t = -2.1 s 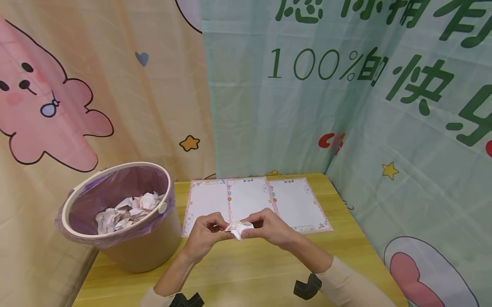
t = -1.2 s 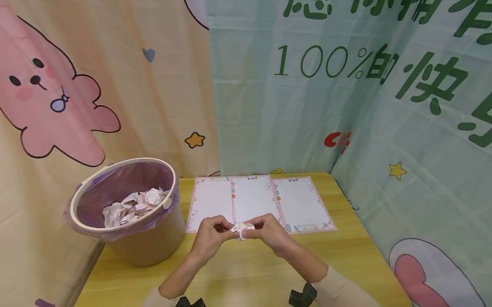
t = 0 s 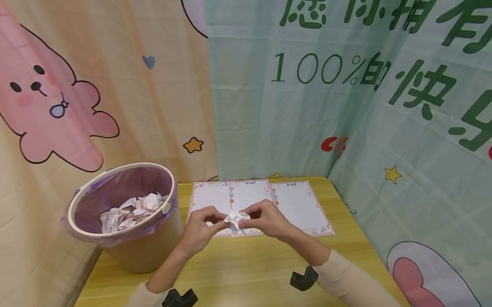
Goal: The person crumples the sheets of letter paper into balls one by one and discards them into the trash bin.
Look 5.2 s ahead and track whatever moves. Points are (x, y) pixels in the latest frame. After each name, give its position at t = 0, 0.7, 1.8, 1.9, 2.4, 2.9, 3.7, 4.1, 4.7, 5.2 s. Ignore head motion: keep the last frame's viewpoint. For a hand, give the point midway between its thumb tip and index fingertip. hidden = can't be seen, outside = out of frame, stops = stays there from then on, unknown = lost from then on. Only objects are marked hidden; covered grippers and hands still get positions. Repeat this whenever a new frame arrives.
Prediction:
crumpled letter paper ball: (236, 219) (239, 212) (231, 184) (227, 181) (205, 175) (187, 164) (135, 168) hidden hidden hidden
left hand: (226, 224) (231, 214) (159, 201) (147, 204) (91, 223) (79, 227) (78, 230) (78, 230) (78, 230) (78, 221)
right hand: (235, 224) (237, 216) (232, 188) (228, 186) (206, 177) (188, 170) (137, 171) (140, 171) (145, 178) (169, 171)

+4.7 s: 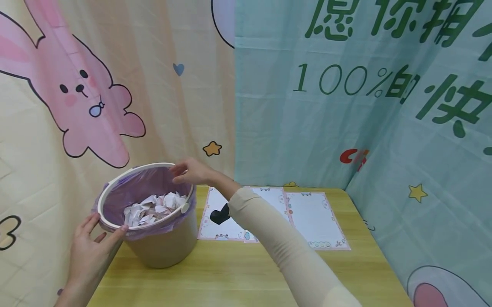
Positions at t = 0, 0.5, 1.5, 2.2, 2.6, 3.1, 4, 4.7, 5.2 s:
pink-bordered letter paper sheet: (316, 219) (316, 219) (316, 219) (316, 219) (316, 219) (316, 219) (316, 219) (316, 219) (309, 201)
left hand: (108, 221) (108, 213) (193, 190) (255, 208) (272, 217) (290, 232) (300, 247) (299, 251) (298, 251)
right hand: (168, 177) (191, 172) (251, 166) (287, 173) (307, 182) (319, 199) (324, 217) (329, 231) (329, 233)

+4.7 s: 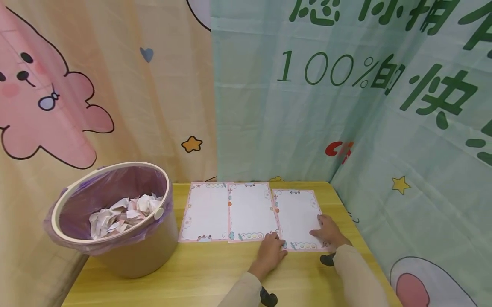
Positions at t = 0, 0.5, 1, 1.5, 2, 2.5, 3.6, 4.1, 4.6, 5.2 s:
pink-bordered letter paper sheet: (300, 219) (299, 221) (300, 221) (303, 224) (308, 223) (315, 217) (290, 199) (277, 201) (268, 204) (259, 218)
left hand: (285, 250) (284, 250) (286, 250) (287, 245) (286, 243) (296, 242) (257, 217) (237, 216) (227, 221) (215, 231)
right hand: (314, 226) (315, 229) (318, 229) (321, 234) (329, 235) (335, 229) (306, 211) (290, 215) (287, 205) (287, 187)

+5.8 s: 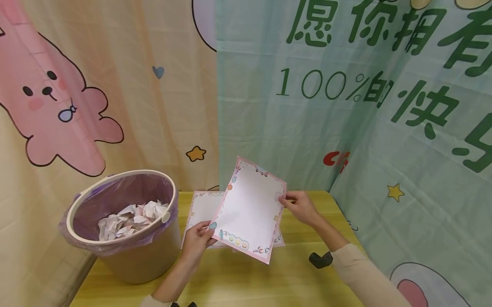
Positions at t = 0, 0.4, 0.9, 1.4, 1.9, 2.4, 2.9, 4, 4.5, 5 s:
pink-bordered letter paper sheet: (251, 210) (244, 214) (242, 215) (241, 212) (243, 214) (240, 213) (238, 213) (246, 215) (242, 218) (239, 218)
left hand: (211, 227) (211, 217) (214, 212) (224, 206) (228, 206) (226, 207) (217, 206) (232, 213) (228, 213) (228, 218)
right hand: (276, 200) (266, 206) (258, 211) (250, 222) (247, 227) (244, 229) (242, 230) stops

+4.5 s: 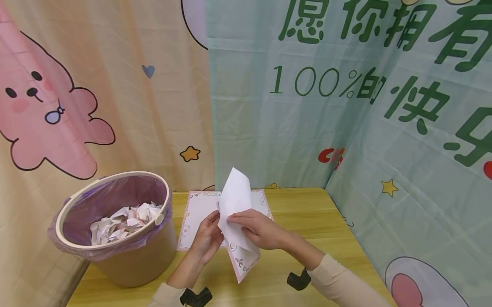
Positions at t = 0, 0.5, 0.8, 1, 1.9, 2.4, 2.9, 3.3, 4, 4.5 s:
pink-bordered letter paper sheet: (238, 217) (234, 217) (233, 217) (233, 216) (235, 215) (237, 216) (237, 219) (240, 221) (241, 227) (241, 233)
right hand: (233, 227) (234, 227) (239, 222) (246, 213) (245, 210) (245, 210) (245, 211) (249, 207) (250, 210) (251, 216)

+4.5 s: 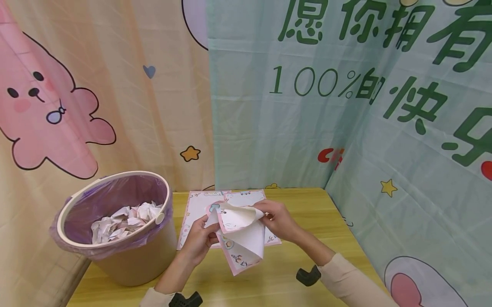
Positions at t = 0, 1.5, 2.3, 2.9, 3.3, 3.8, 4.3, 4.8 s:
pink-bordered letter paper sheet: (241, 232) (233, 232) (229, 234) (230, 231) (233, 232) (235, 239) stops
left hand: (220, 220) (221, 223) (217, 223) (221, 219) (227, 223) (229, 222) (231, 227) (232, 227)
right hand: (251, 216) (247, 226) (244, 233) (246, 228) (243, 236) (242, 232) stops

